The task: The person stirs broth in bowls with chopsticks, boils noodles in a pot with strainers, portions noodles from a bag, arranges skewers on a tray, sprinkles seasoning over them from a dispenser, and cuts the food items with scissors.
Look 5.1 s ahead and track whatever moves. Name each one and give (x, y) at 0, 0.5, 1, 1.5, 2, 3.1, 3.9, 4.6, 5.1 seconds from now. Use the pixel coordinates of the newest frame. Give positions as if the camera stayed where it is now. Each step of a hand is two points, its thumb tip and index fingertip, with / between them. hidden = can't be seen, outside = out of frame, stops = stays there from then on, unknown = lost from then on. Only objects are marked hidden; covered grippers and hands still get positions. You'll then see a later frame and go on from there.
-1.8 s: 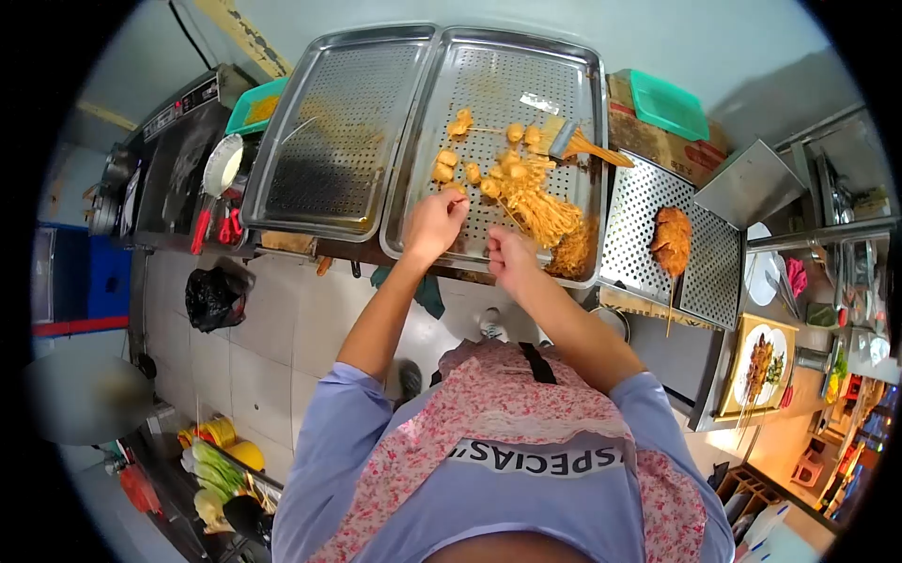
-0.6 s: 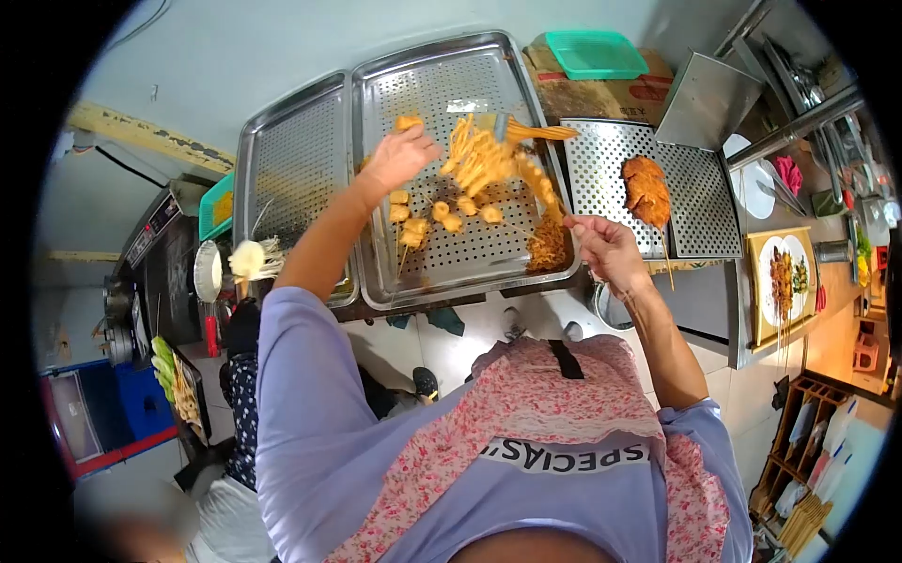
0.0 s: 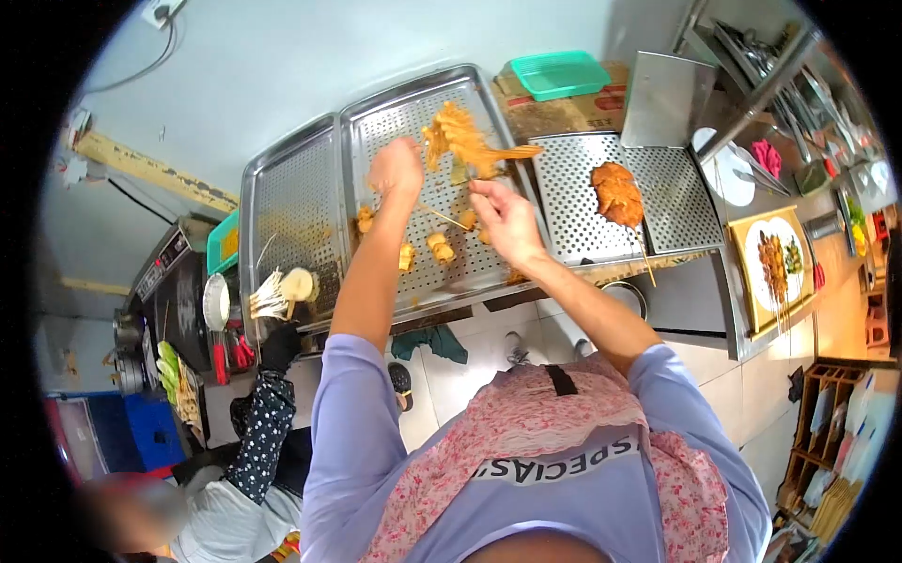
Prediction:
fried enoki mushroom skewer: (474, 149) (557, 131) (781, 228) (814, 254) (808, 263) stops
fried enoki mushroom skewer: (447, 131) (437, 127) (490, 114) (749, 263) (819, 275) (810, 259) (793, 270) (794, 276) (799, 279)
steel seasoning shaker: hidden (825, 224) (825, 224) (825, 224) (825, 224) (832, 224) (827, 242) (820, 252) (822, 233)
left hand: (411, 147)/(410, 152) (412, 156)/(413, 164) (468, 154)/(468, 157) (726, 284)/(726, 286) (808, 295)/(805, 297) (800, 284)/(800, 286) (787, 301)/(782, 303) (788, 309)/(784, 304) (792, 309)/(788, 305)
right hand: (481, 196)/(481, 184) (598, 193)/(590, 182) (785, 283)/(781, 271) (825, 288)/(821, 279) (826, 281)/(821, 279) (843, 226)/(834, 215) (836, 230)/(844, 216) (824, 244)/(835, 223) (819, 232)/(834, 211)

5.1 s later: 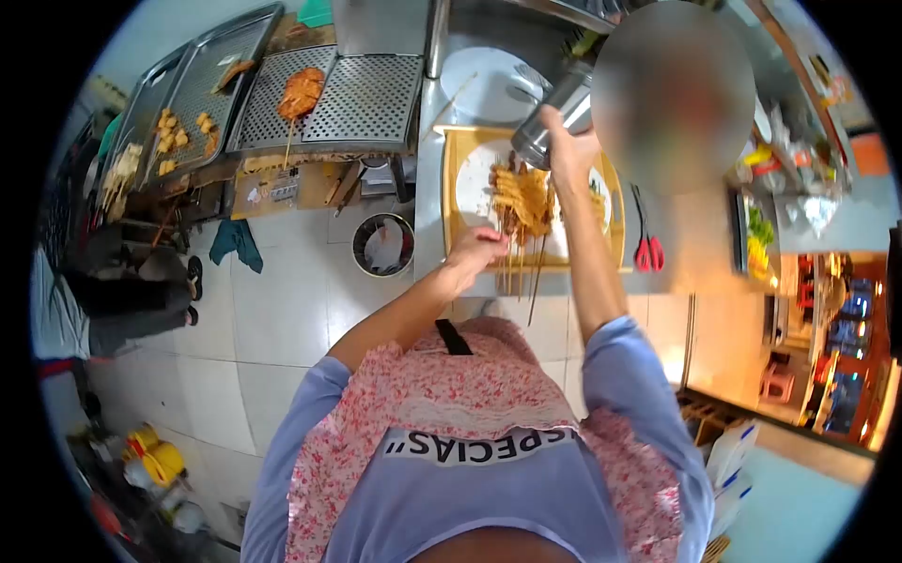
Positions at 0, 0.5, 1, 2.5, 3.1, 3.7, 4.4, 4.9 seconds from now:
fried enoki mushroom skewer: (598, 208) (598, 208) (598, 208) (598, 208) (598, 208) (588, 204) (581, 219) (594, 180)
steel seasoning shaker: (554, 115) (568, 123) (616, 114) (541, 143) (651, 153) (645, 134) (624, 169) (690, 134)
left hand: (509, 245)/(506, 238) (520, 246)/(519, 241) (541, 242)/(540, 237) (532, 254)/(527, 252) (535, 252)/(529, 251) (608, 273)/(598, 273) (601, 266)/(594, 264) (595, 244)/(595, 237)
right hand: (539, 110)/(602, 92) (559, 117)/(590, 96) (606, 106)/(622, 91) (521, 154)/(550, 109) (638, 147)/(656, 135) (625, 129)/(651, 110) (615, 168)/(633, 137) (686, 130)/(693, 118)

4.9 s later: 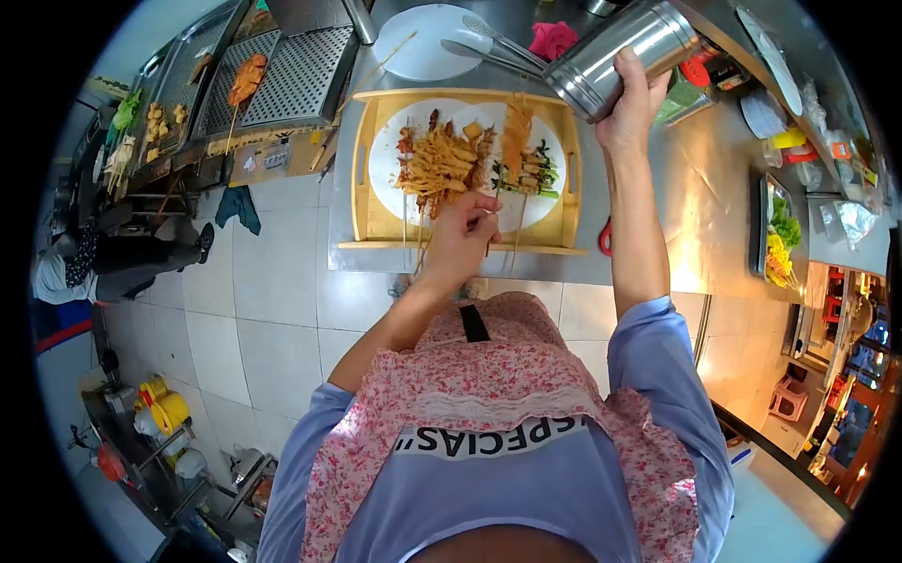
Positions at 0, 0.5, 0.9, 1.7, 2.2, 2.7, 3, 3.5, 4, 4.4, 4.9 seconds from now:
fried enoki mushroom skewer: (516, 138) (503, 166) (498, 163) (495, 153) (500, 158) (500, 159) (463, 157) stops
steel seasoning shaker: (620, 58) (529, 74) (546, 88) (518, 66) (563, 99) (549, 86) (515, 69) (442, 65) (435, 54) (445, 38) (377, 82)
left hand: (494, 220)/(497, 211) (488, 243)/(491, 238) (487, 237)/(490, 233) (491, 234)/(492, 233) (490, 227)/(493, 225) (497, 234)/(498, 231) (486, 246)/(489, 242) (433, 239)/(422, 233) (412, 226)/(410, 227) (396, 221)/(399, 226) (396, 230)/(402, 235)
right hand: (613, 52)/(638, 40) (519, 68)/(569, 42) (539, 79)/(581, 60) (509, 62)/(545, 39) (548, 96)/(584, 80) (536, 75)/(567, 59) (500, 66)/(540, 46) (415, 69)/(455, 35) (420, 50)/(457, 26) (410, 41)/(453, 13) (357, 86)/(400, 39)

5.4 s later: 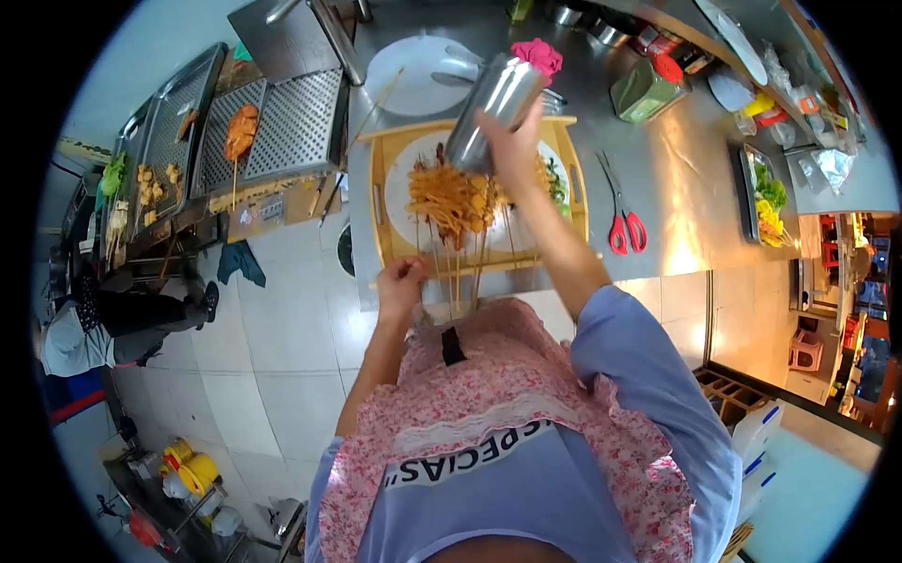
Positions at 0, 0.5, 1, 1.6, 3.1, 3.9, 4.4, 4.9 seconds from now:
steel seasoning shaker: (493, 113) (552, 109) (580, 105) (657, 162) (642, 151) (672, 178) stops
fried chicken cutlet skewer: (241, 132) (241, 132) (241, 132) (241, 132) (241, 132) (239, 133) (233, 121) (221, 151)
left hand: (421, 259)/(425, 258) (420, 264)/(418, 259) (471, 258)/(469, 252) (507, 256)/(504, 249) (498, 258)/(496, 250) (236, 207)/(234, 212) (220, 186)/(225, 182) (218, 207)/(225, 209)
right hand: (465, 121)/(512, 79) (549, 106)/(592, 83) (566, 104)/(602, 85) (688, 179)/(673, 156) (660, 139)/(642, 128) (669, 186)/(654, 176) (617, 248)/(611, 230) (603, 261)/(594, 251)

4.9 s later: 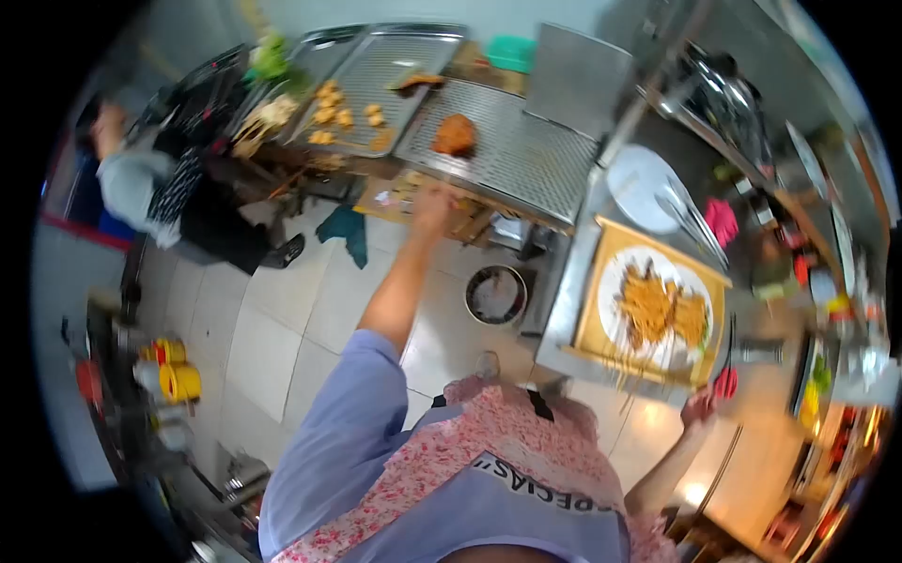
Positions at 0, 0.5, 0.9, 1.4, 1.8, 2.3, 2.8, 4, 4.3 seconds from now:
steel seasoning shaker: (761, 350) (761, 350) (761, 350) (768, 346) (769, 337) (755, 288) (742, 244) (729, 238) (728, 275)
fried chicken cutlet skewer: (454, 135) (452, 137) (628, 217) (678, 316) (669, 314) stops
left hand: (449, 190)/(451, 196) (464, 205)/(466, 201) (614, 327)/(619, 323) (656, 387)/(658, 389) (641, 388)/(643, 389) stops
right hand: (713, 397)/(711, 388) (732, 394)/(729, 387) (767, 379)/(752, 363) (777, 355)/(777, 338) (781, 345)/(774, 329) (756, 299)/(773, 293) (734, 258)/(755, 248) (719, 255)/(747, 241) (720, 291)/(744, 273)

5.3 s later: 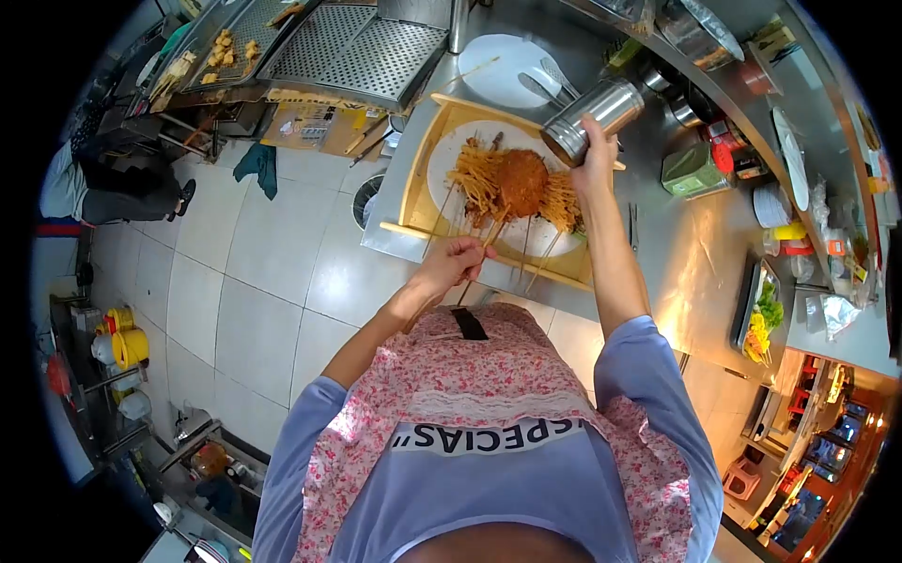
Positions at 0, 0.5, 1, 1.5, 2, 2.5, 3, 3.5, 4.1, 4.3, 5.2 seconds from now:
steel seasoning shaker: (592, 120) (611, 116) (557, 92) (580, 111) (592, 102) (546, 127) (583, 119) (567, 154) (694, 251) stops
fried chicken cutlet skewer: (521, 183) (525, 187) (525, 189) (523, 188) (523, 188) (518, 197) (523, 187) (523, 200) (546, 175) (548, 164) (529, 168)
red-handled scissors: (634, 229) (634, 229) (634, 229) (634, 229) (634, 229) (634, 229) (634, 229) (634, 229) (634, 229) (634, 229) (657, 276)
left hand: (481, 250)/(492, 257) (483, 259)/(476, 255) (493, 271)/(494, 271) (489, 267)/(491, 258) (492, 268)/(494, 261) (489, 268)/(492, 263) (490, 265)/(493, 261) (494, 257)/(498, 259) (511, 248)/(517, 254) (518, 246)/(523, 251) (516, 255)/(519, 260)
right hand: (588, 114)/(600, 110) (584, 122)/(612, 108) (541, 104)/(578, 89) (559, 112)/(587, 99) (564, 102)/(588, 95) (529, 135)/(549, 116) (567, 119)/(591, 111) (559, 159)/(576, 146) (710, 252)/(683, 234) (713, 259)/(669, 251) (630, 288)/(641, 281)

